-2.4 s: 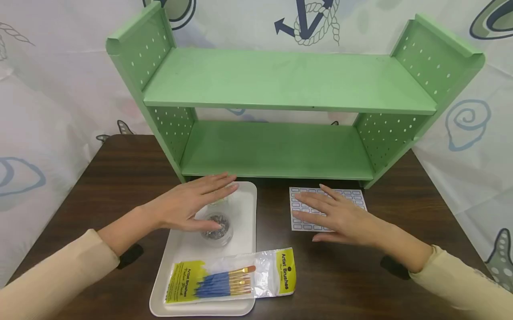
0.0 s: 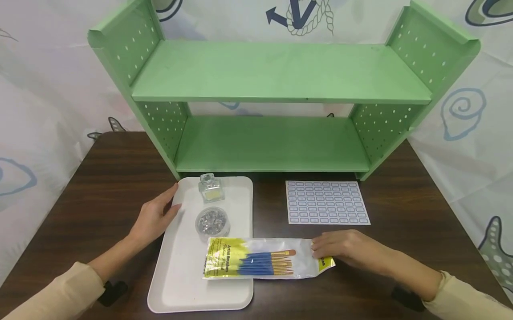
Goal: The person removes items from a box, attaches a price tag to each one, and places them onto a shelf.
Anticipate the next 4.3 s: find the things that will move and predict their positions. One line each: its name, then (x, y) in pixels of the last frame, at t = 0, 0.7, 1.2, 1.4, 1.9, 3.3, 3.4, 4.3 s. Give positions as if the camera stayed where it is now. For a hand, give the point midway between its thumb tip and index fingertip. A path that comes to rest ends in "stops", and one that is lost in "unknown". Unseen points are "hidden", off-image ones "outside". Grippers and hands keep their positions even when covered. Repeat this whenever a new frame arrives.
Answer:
yellow and clear pack of artist brushes: (269, 259) (302, 257) (309, 257) stops
left hand: (172, 195) (173, 195) (173, 194) (174, 193) (174, 193) (174, 193) (174, 193) (200, 180)
right hand: (313, 255) (341, 252) (349, 251) (352, 250) (357, 203) (350, 189) stops

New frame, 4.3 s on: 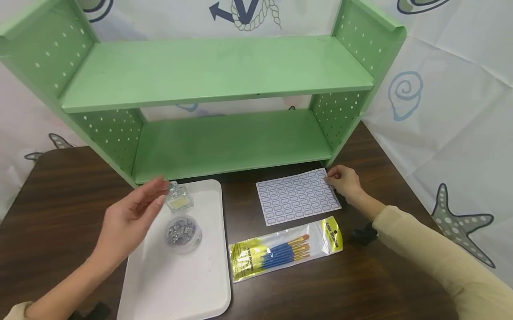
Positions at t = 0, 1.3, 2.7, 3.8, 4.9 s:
left hand: (160, 190) (247, 183) stops

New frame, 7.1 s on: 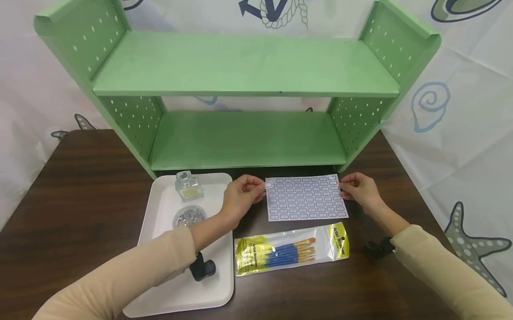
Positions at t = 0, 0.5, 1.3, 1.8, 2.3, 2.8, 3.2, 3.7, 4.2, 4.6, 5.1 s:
small price label sticker: (269, 186) (277, 198) (289, 215) (290, 221) (289, 234) (286, 245) stops
left hand: (257, 186) (266, 199) (276, 213) (279, 219) (277, 236) (275, 247) stops
right hand: (335, 183) (314, 187) (289, 212) (289, 219) (287, 234) (285, 246) (285, 248) (283, 248) (283, 248) (283, 247) (287, 243)

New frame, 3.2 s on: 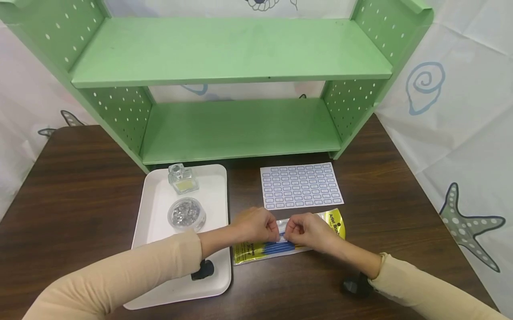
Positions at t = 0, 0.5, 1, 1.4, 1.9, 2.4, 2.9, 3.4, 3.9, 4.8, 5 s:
yellow and clear pack of artist brushes: (289, 241) (289, 241) (289, 241) (289, 241) (289, 241) (289, 241) (289, 241) (289, 241) (290, 236) (292, 231) (294, 225)
left hand: (271, 238) (270, 238) (270, 238) (271, 237) (271, 237) (272, 233) (273, 229) (273, 230) (273, 233) (277, 231) (277, 225)
right hand: (281, 237) (280, 237) (280, 237) (279, 236) (283, 233) (329, 155) (366, 103) (360, 103) stops

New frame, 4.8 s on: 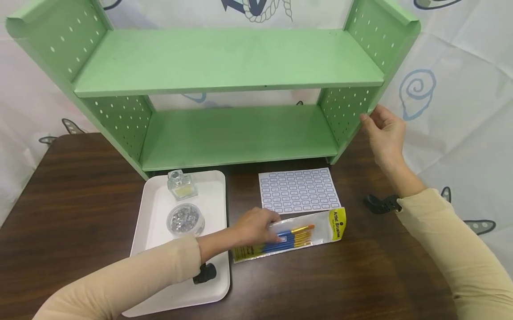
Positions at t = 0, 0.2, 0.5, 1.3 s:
yellow and clear pack of artist brushes: (289, 235) (291, 229) (288, 213) (263, 95)
small price label sticker: (283, 238) (284, 233) (280, 218) (253, 107)
left hand: (275, 235) (275, 230) (270, 215) (240, 103)

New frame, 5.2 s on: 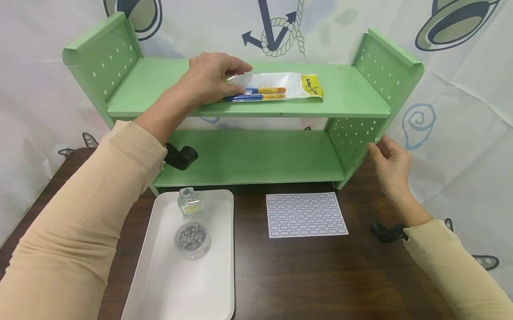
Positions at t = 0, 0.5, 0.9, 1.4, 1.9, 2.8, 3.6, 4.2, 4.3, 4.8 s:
left hand: (243, 80) (242, 81) (237, 78) (208, 133) (157, 195) (150, 222) (149, 226) stops
right hand: (362, 139) (366, 142) (365, 142) (365, 140) (368, 141) (305, 168) (233, 206) (201, 233) (197, 235) (191, 242)

